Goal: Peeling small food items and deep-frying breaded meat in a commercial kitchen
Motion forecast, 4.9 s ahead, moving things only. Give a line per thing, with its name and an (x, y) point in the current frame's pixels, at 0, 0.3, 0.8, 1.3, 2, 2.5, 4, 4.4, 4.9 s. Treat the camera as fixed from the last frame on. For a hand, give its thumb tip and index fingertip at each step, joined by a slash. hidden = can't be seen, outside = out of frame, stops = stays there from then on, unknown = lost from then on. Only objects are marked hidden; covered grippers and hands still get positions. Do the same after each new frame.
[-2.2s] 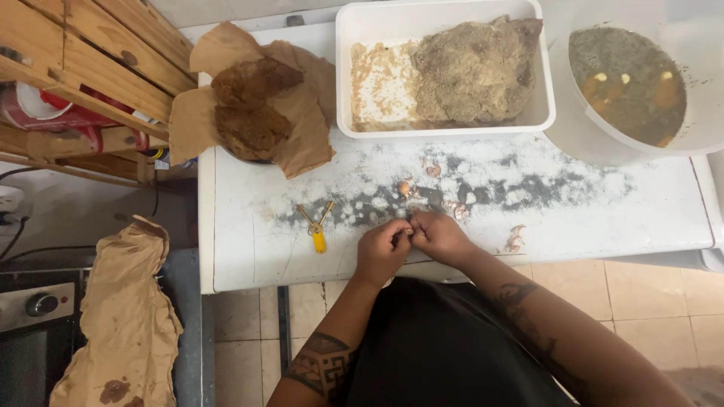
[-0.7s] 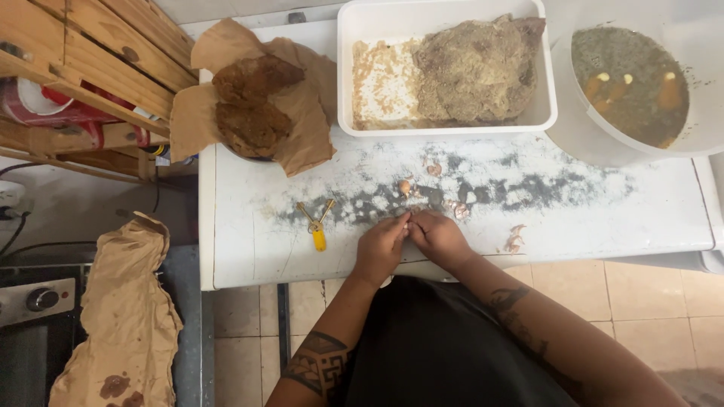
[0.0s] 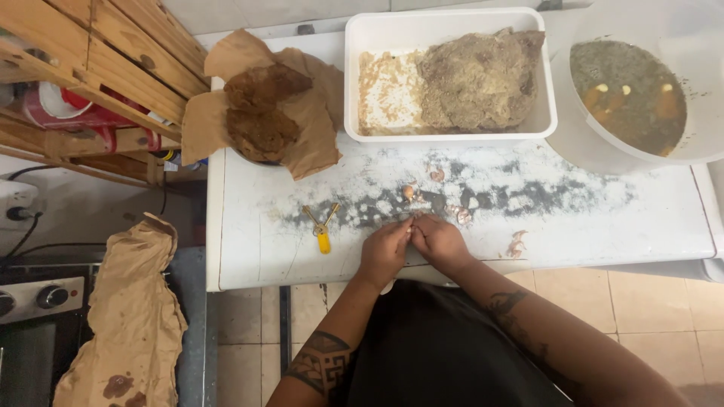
small garlic clove: (409, 232) (410, 234) (410, 224) (413, 230) (414, 227) (414, 229) (416, 227) (423, 226) (423, 205)
left hand: (408, 234)/(412, 215) (410, 236)/(414, 217) (409, 228)/(409, 221) (411, 231)/(413, 229) (414, 231)/(413, 233) (412, 234)/(414, 235) (410, 231)/(414, 221) (420, 236)/(420, 226) (418, 215)/(422, 207)
right hand: (409, 229)/(413, 231) (414, 227)/(416, 230) (420, 227)/(417, 221) (415, 230)/(416, 225) (420, 227)/(417, 228) (419, 227)/(418, 226) (421, 230)/(418, 229) (434, 227)/(425, 220) (431, 204)/(425, 204)

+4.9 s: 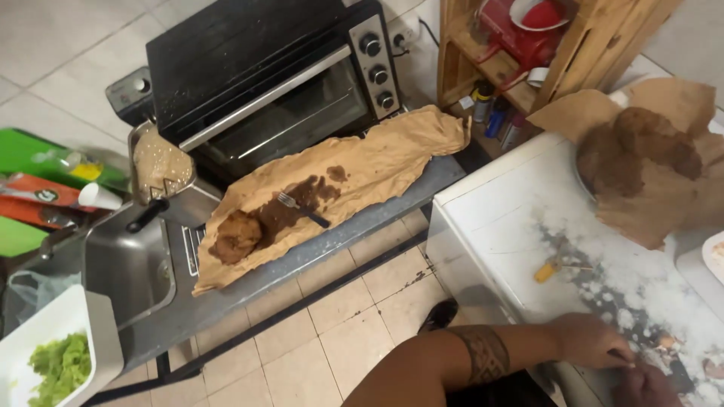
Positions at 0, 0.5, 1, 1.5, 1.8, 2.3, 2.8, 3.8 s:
plump garlic clove: (666, 341) (666, 341) (666, 341) (666, 341) (666, 341) (666, 341) (662, 357) (652, 389)
left hand: (629, 365)/(633, 365) (634, 372)/(637, 368) (634, 370)/(629, 366) (626, 379)/(619, 371) (632, 354)/(632, 355) (619, 357)/(622, 357) (653, 358)/(658, 338) (656, 385)/(641, 385)
right hand: (635, 372)/(624, 363) (644, 373)/(635, 369) (641, 372)/(624, 380) (643, 377)/(637, 369) (628, 391)/(626, 382) (627, 380)/(648, 364) outside (667, 389)/(653, 389)

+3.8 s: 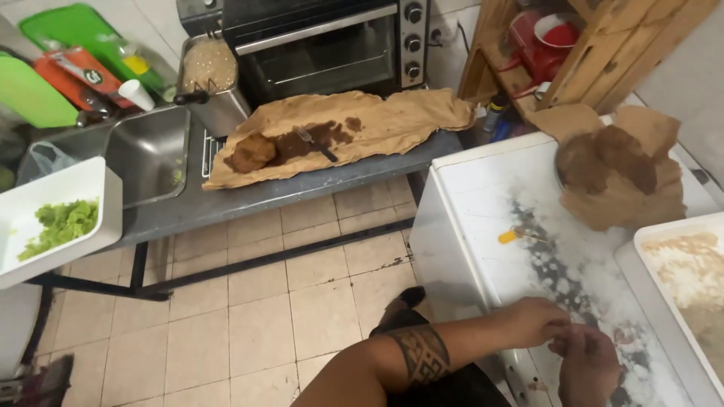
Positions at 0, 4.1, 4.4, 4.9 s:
fryer basket with black handle: (208, 70) (217, 53) hidden hidden
left hand: (570, 330)/(559, 333) (192, 81)/(208, 91) (326, 135)/(333, 142) (450, 220)/(451, 219)
right hand: (576, 329)/(566, 330) (552, 293)/(546, 289) (597, 327)/(594, 327) (556, 244)/(563, 250)

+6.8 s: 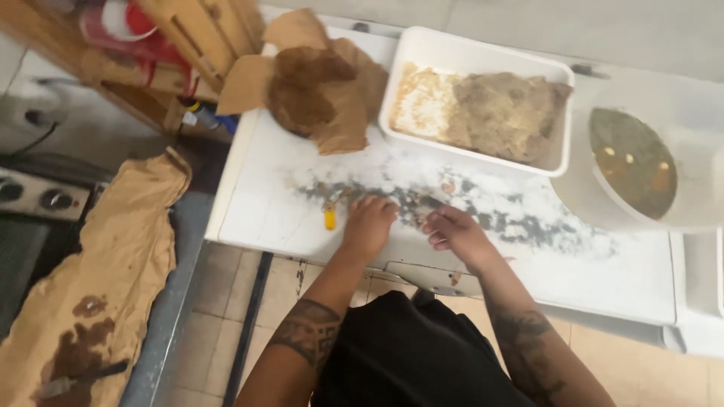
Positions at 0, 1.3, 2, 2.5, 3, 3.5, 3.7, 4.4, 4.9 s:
plump garlic clove: hidden (438, 225) (425, 219) (443, 221) (477, 230) (477, 234) (474, 231) (489, 225) (483, 231)
left hand: (396, 216)/(395, 214) (431, 221)/(434, 209) (424, 219)/(425, 213) (441, 221)/(440, 216) (473, 231)/(478, 219) (471, 238)/(481, 232) (464, 236)/(475, 231) (495, 233)/(493, 222) (486, 236)/(490, 220)
right hand: (433, 220)/(426, 222) (443, 225)/(441, 217) (427, 221)/(424, 212) (445, 224)/(443, 214) (479, 231)/(474, 222) (480, 239)/(475, 229) (478, 236)/(471, 226) (486, 228)/(474, 222) (485, 232)/(474, 223)

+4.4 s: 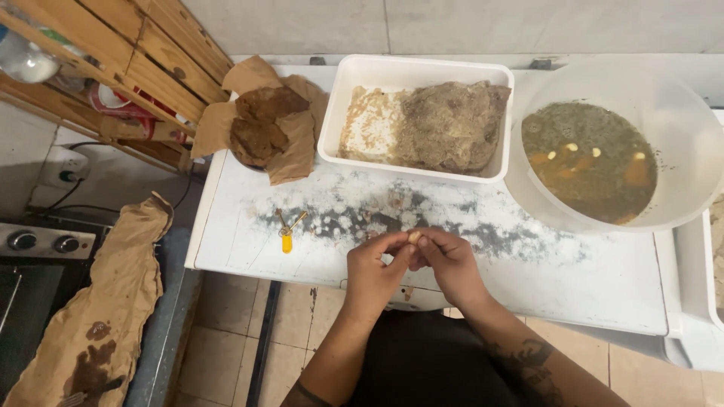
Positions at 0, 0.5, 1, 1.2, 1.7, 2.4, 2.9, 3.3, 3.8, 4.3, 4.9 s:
plump garlic clove: (414, 237) (408, 243) (403, 250) (392, 254) (391, 254) (409, 249) (414, 247) (383, 245) (329, 273) (317, 265) (340, 277)
left hand: (412, 245)/(409, 235) (406, 249)/(405, 233) (403, 259)/(402, 247) (391, 261)/(389, 247) (388, 260)/(385, 243) (411, 255)/(407, 236) (416, 256)/(417, 244) (376, 260)/(380, 250) (324, 286)/(322, 274) (320, 273)/(322, 258) (331, 279)/(344, 282)
right hand: (419, 239)/(407, 234) (415, 244)/(404, 235) (406, 246)/(391, 241) (397, 252)/(385, 249) (397, 251)/(389, 255) (419, 249)/(412, 248) (422, 250)/(416, 244) (399, 240)/(395, 243) (346, 265)/(342, 264) (324, 269)/(321, 261) (356, 280)/(354, 285)

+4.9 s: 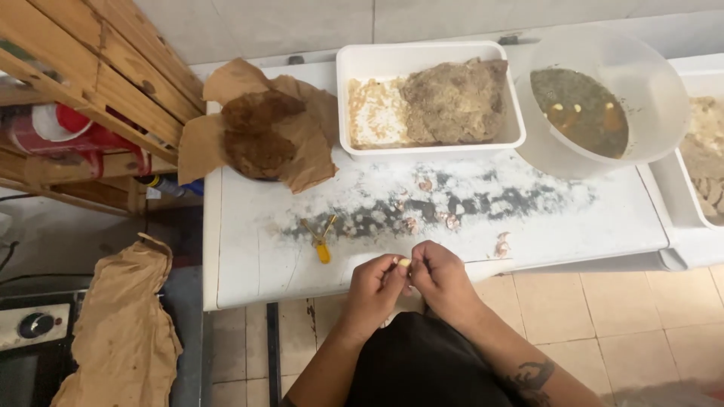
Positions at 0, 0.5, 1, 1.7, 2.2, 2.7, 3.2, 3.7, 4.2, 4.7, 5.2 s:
plump garlic clove: (404, 262) (399, 251) (402, 242) (404, 244) (395, 245) (416, 234) (401, 229) (391, 231) (443, 236) hidden hidden
left hand: (401, 264)/(412, 264) (397, 253)/(405, 251) (401, 244)/(410, 245) (395, 246)/(401, 240) (393, 244)/(395, 239) (416, 237)/(412, 225) (402, 234)/(394, 225) (389, 236)/(385, 226) (457, 245)/(451, 226) (387, 252)/(387, 244) (401, 274)/(349, 239)
right hand: (417, 261)/(416, 267) (414, 241)/(406, 238) (412, 236)/(404, 233) (414, 242)/(408, 241) (424, 234)/(411, 237) (413, 231)/(407, 223) (425, 226)/(421, 231) (435, 225)/(434, 206) (451, 233)/(445, 236) (609, 117)/(610, 88) (467, 278)/(489, 212)

